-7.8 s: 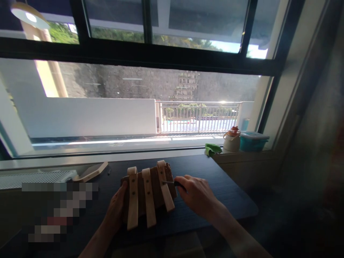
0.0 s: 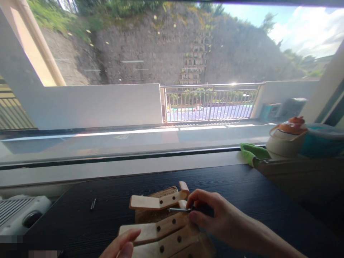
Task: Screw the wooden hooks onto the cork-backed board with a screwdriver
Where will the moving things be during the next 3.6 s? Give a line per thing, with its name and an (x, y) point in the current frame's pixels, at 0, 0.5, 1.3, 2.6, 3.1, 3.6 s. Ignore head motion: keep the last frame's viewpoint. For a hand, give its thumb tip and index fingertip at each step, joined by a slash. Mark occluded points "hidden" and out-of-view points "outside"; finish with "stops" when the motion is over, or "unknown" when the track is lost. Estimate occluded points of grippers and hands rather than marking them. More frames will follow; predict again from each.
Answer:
wooden hook with two holes: hidden (144, 178) (160, 193) (220, 208) (196, 233) outside
black-handled screwdriver: (193, 210) (203, 185) (203, 186) (248, 208) (241, 236) outside
right hand: (191, 216)/(187, 212) (198, 186)/(196, 188) (197, 187)/(195, 190) (244, 214)/(243, 226) unknown

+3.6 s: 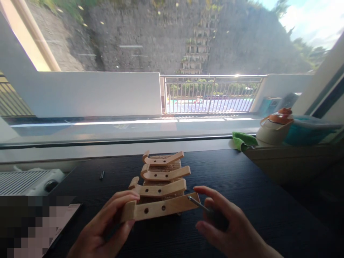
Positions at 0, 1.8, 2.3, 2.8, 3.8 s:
wooden hook with two holes: (160, 208) (166, 203) (164, 201) (187, 201) (215, 187)
black-handled screwdriver: (209, 211) (200, 211) (199, 200) (225, 180) (254, 162)
right hand: (198, 222)/(192, 193) (198, 207)/(193, 195) (193, 201)/(190, 188) (210, 183)/(205, 184) (235, 159)/(231, 163)

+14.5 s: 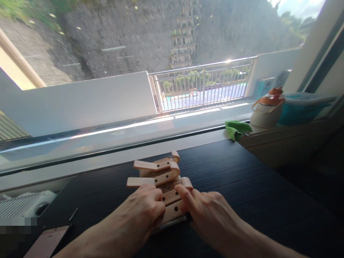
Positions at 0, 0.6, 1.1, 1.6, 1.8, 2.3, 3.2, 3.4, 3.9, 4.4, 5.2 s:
wooden hook with two holes: (166, 212) (168, 211) (167, 212) (168, 212) (167, 213) (166, 214) (163, 205) (164, 206) (168, 209) (169, 208) (170, 207)
black-handled screwdriver: (183, 219) (186, 224) (186, 225) (186, 222) (195, 221) (190, 203) (176, 186) (178, 186) (181, 193) stops
left hand: (169, 216)/(168, 226) (161, 219)/(171, 226) (159, 221)/(166, 225) (159, 213)/(161, 227) (159, 212)/(164, 221) (156, 211)/(169, 201) (155, 202)/(155, 205) (158, 204)/(162, 206) (160, 209)/(161, 217) (163, 207)/(157, 224) (167, 207)/(161, 219)
right hand: (194, 205)/(178, 194) (194, 210)/(179, 197) (196, 211)/(179, 201) (195, 217)/(177, 196) (207, 232)/(187, 206) (197, 214)/(184, 204) (177, 194)/(177, 185) (179, 195)/(182, 187) (184, 199)/(182, 190) (186, 199)/(181, 187) (185, 197)/(182, 187)

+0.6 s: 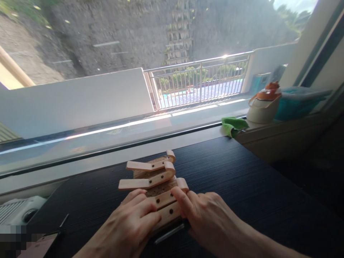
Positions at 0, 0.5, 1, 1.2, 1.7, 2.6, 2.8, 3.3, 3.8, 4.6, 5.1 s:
wooden hook with two holes: (163, 214) (161, 216) (162, 215) (162, 217) (161, 218) (157, 209) (158, 210) (162, 212) (163, 212) (165, 210) (162, 208)
black-handled screwdriver: (182, 227) (181, 228) (181, 225) (190, 225) (184, 205) (170, 188) (172, 189) (175, 195) (176, 196) (176, 195) (165, 191)
left hand: (155, 224)/(165, 231) (152, 226)/(159, 230) (153, 218)/(154, 233) (153, 216)/(158, 225) (150, 215)/(164, 204) (148, 206)/(148, 209) (152, 208)/(155, 209) (154, 213)/(155, 221) (157, 211)/(150, 229) (161, 210)/(155, 223) (163, 214)/(159, 213)
right hand: (190, 211)/(174, 199) (192, 212)/(175, 203) (191, 219)/(172, 198) (202, 236)/(182, 209) (192, 218)/(179, 207) (171, 197)/(171, 187) (173, 198)/(176, 189) (178, 202)/(177, 192) (181, 201)/(176, 189) (180, 200)/(177, 188) (168, 203)/(161, 187)

